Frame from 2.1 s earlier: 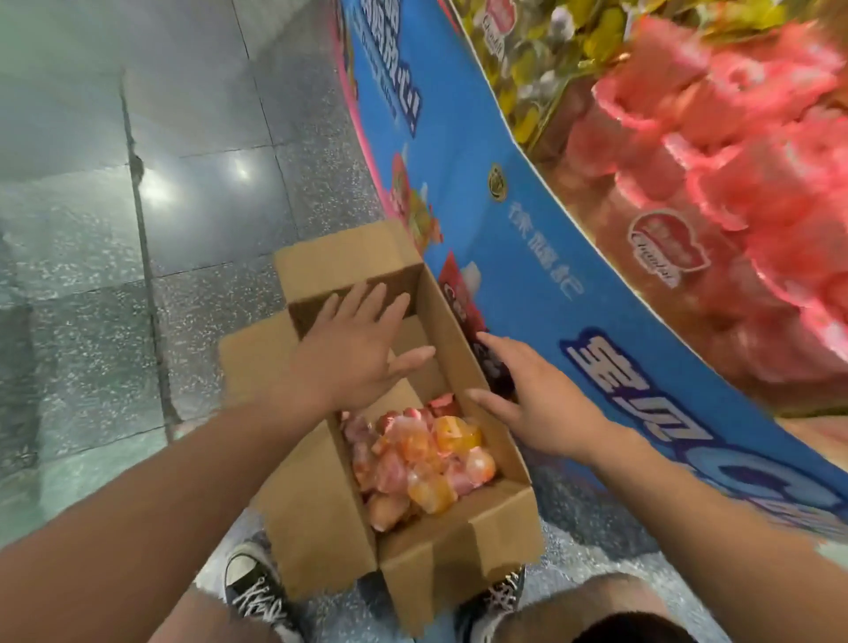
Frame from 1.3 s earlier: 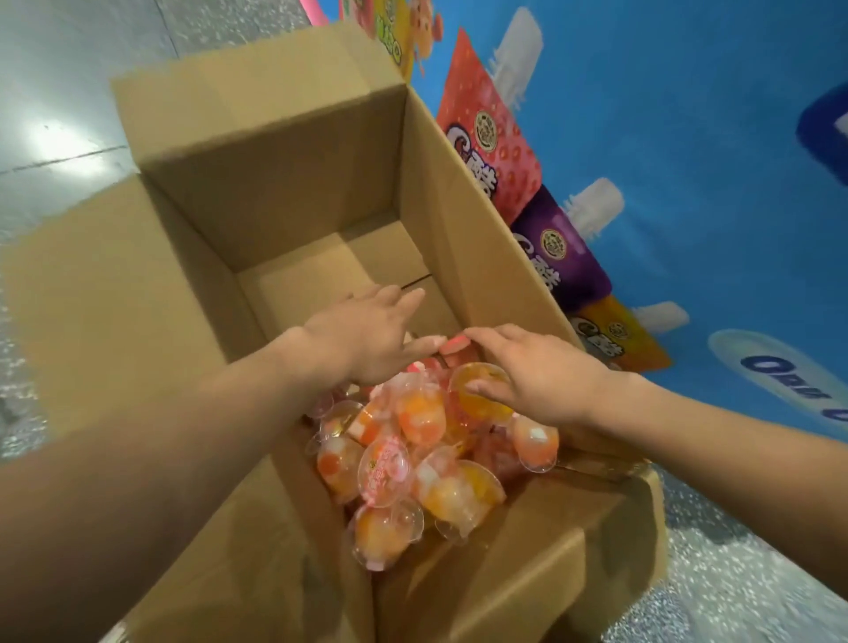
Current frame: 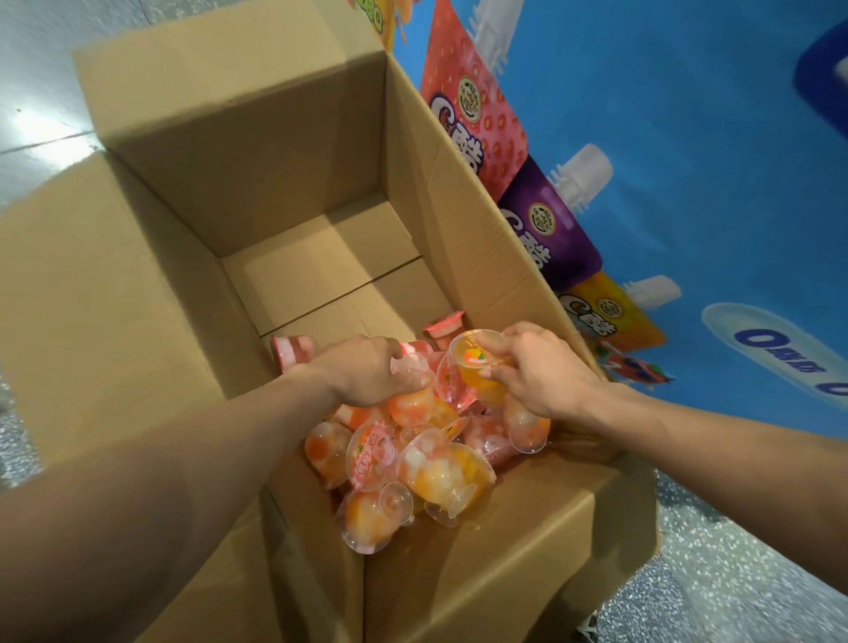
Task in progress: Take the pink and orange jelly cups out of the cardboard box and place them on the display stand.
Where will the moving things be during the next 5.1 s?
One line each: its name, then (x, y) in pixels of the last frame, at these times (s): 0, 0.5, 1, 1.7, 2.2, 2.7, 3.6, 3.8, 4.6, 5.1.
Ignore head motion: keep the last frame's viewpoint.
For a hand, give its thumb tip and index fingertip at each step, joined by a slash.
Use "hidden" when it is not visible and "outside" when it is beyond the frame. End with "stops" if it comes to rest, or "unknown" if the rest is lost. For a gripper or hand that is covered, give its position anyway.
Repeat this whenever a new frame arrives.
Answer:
clear fruit jelly cup with pink lid: (411, 390) (421, 368) (425, 362) hidden hidden hidden hidden hidden hidden hidden
orange jelly cup: (480, 363) (490, 353) (491, 351) (660, 66) hidden hidden hidden hidden hidden hidden
left hand: (431, 378)/(400, 353) (439, 388)/(397, 373) (435, 361)/(414, 371) outside unknown
right hand: (485, 367)/(481, 336) (498, 363)/(493, 318) (498, 357)/(492, 313) (755, 39)/outside unknown

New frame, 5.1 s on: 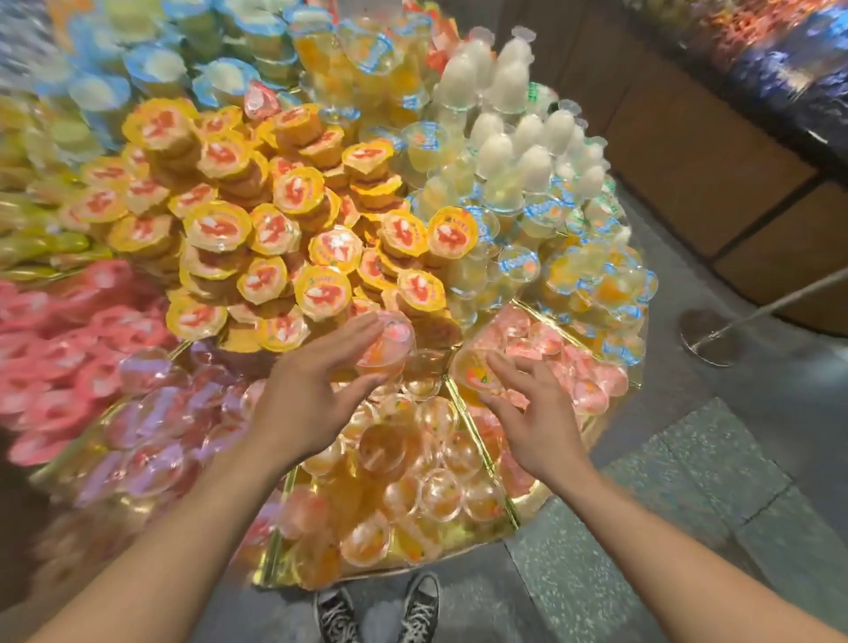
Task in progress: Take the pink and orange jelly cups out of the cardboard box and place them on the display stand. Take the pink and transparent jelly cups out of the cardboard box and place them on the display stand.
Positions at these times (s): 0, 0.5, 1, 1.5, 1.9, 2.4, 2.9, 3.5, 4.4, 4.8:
clear fruit jelly cup with pink lid: (384, 341) (332, 390) (336, 399) (283, 424) (262, 449) (261, 454) (241, 463) hidden hidden hidden
orange jelly cup: (474, 373) (443, 397) (441, 408) (437, 406) (433, 407) (433, 407) (433, 407) (433, 407) hidden hidden
left hand: (386, 380)/(381, 322) (340, 421)/(329, 380) (345, 428)/(333, 388) (297, 454)/(278, 413) (271, 480)/(255, 441) (273, 476)/(257, 448) (264, 507)/(227, 446) outside outside outside
right hand: (484, 395)/(487, 356) (444, 417)/(446, 384) (446, 439)/(443, 398) (454, 414)/(442, 388) (441, 408)/(421, 402) (420, 397)/(400, 387) (302, 466)/(309, 414) outside/(74, 466) outside outside

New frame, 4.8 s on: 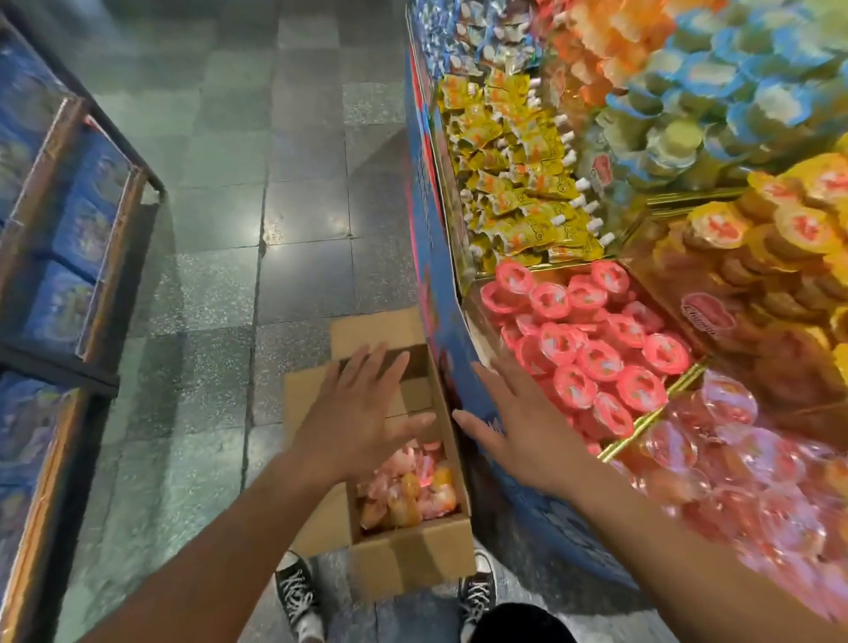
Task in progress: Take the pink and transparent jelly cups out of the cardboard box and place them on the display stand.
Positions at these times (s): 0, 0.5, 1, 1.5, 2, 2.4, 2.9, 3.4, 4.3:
clear fruit jelly cup with pink lid: hidden (400, 505) (400, 505) (400, 505) (397, 505) (399, 464) (401, 446) (396, 443) (389, 441)
left hand: (432, 417)/(406, 347) (386, 434)/(386, 390) (405, 438)/(405, 407) (407, 439)/(411, 413) (406, 448)/(406, 427) (400, 447)/(394, 455) (399, 443)/(401, 452) (396, 441)/(396, 449) (390, 440)/(389, 446)
right hand: (461, 410)/(475, 359) (407, 439)/(424, 409) (404, 450)/(421, 423) (389, 487)/(405, 499) (387, 497)/(404, 504) (398, 478)/(402, 463) (398, 463)/(404, 438) (415, 477)/(415, 468) (414, 477)/(411, 464)

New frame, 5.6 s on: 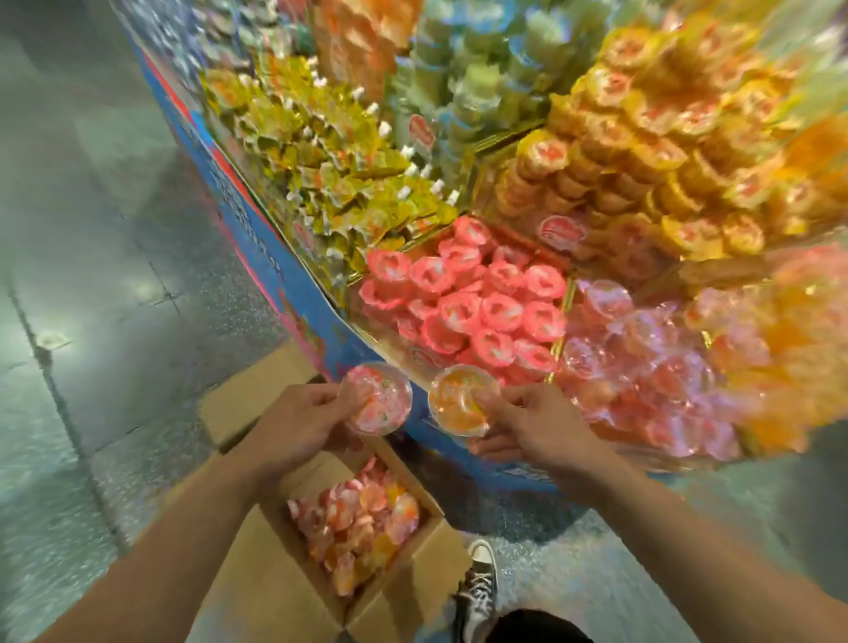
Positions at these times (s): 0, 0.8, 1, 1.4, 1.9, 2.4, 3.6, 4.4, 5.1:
clear fruit jelly cup with pink lid: (376, 399) outside outside outside outside outside (775, 333) (712, 339) (735, 338)
orange jelly cup: (462, 399) outside outside outside outside outside outside stops
left hand: (370, 382)/(370, 424) outside outside outside outside outside (786, 331)/(767, 356) (719, 333)/(688, 346) (736, 325)/(690, 324)
right hand: (472, 389)/(473, 419) outside outside outside outside outside outside outside outside

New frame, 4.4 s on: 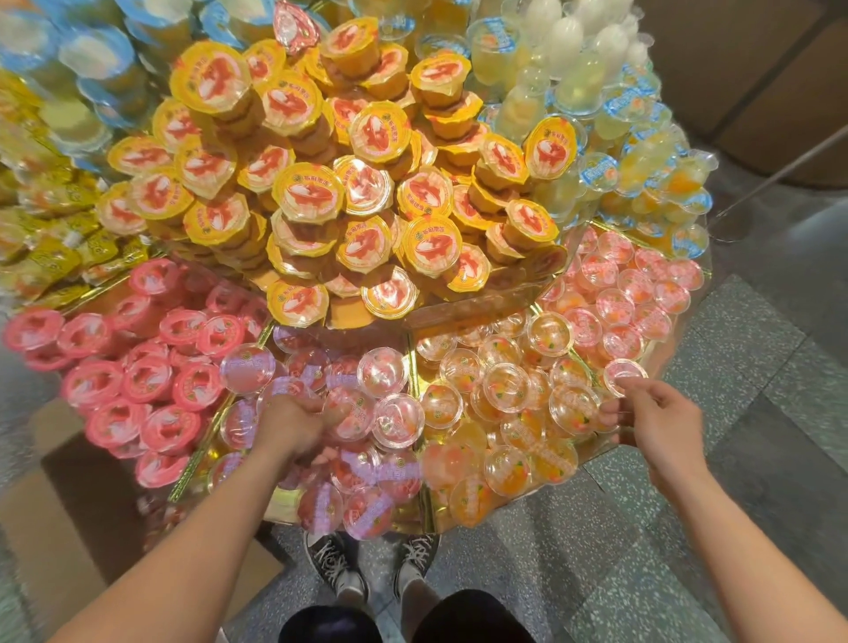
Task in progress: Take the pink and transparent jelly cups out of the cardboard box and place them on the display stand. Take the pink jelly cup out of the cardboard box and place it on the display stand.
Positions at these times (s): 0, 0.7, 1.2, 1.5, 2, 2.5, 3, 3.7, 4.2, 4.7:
clear fruit jelly cup with pink lid: (344, 415) (348, 421) (317, 442) (317, 442) (317, 442) (317, 442) hidden hidden hidden hidden
small bright pink jelly cup: hidden hidden hidden hidden hidden hidden hidden hidden (193, 473) (209, 469)
left hand: (348, 410)/(328, 420) (348, 407)/(322, 398) (301, 438)/(266, 379) (136, 530)/(144, 418) outside outside outside (131, 473)/(129, 444) (162, 467)/(162, 443) (161, 472)/(161, 453)
right hand: (630, 397)/(615, 384) (569, 374)/(556, 365) (365, 433)/(390, 359) (210, 515)/(291, 399) outside outside outside (139, 482)/(159, 450) (184, 477)/(197, 455) (202, 470)/(217, 463)

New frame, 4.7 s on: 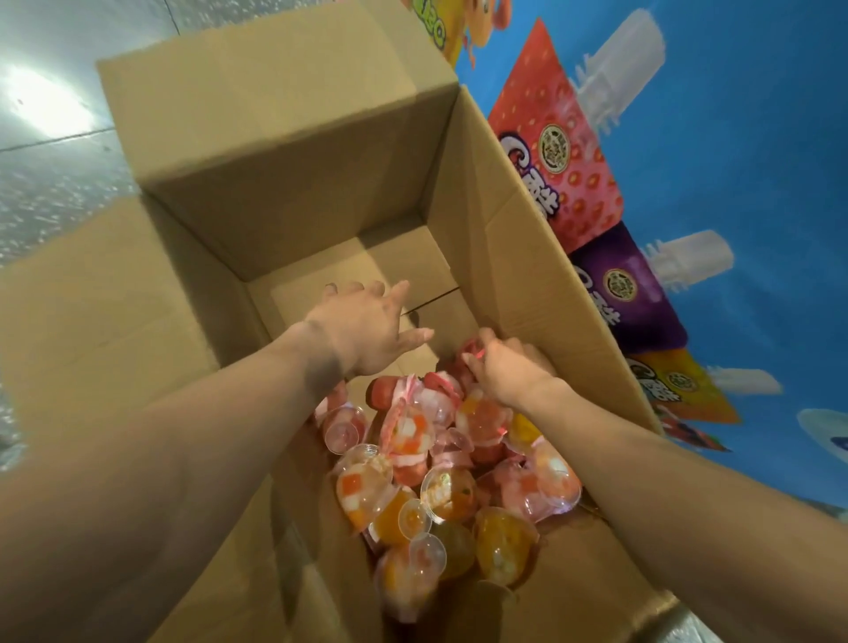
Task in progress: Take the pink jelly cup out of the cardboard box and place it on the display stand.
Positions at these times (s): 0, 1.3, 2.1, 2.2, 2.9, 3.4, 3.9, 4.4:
small bright pink jelly cup: (474, 354) (444, 331) (398, 313) (393, 312) (377, 303) (389, 278) (370, 208) hidden
small bright pink jelly cup: (444, 386) (444, 386) (444, 386) (444, 386) (436, 377) (448, 305) (492, 211) hidden
left hand: (429, 329)/(401, 287) (415, 309)/(389, 294) (397, 296)/(395, 306) (391, 295)/(388, 305) (376, 285)/(374, 292) (387, 258)/(390, 263) (367, 183)/(362, 205) unknown
right hand: (467, 352)/(486, 346) (456, 328)/(456, 317) (436, 312)/(427, 310) (438, 332)/(433, 337) (436, 372)/(448, 380) (463, 298)/(448, 298) (514, 201)/(495, 203) unknown

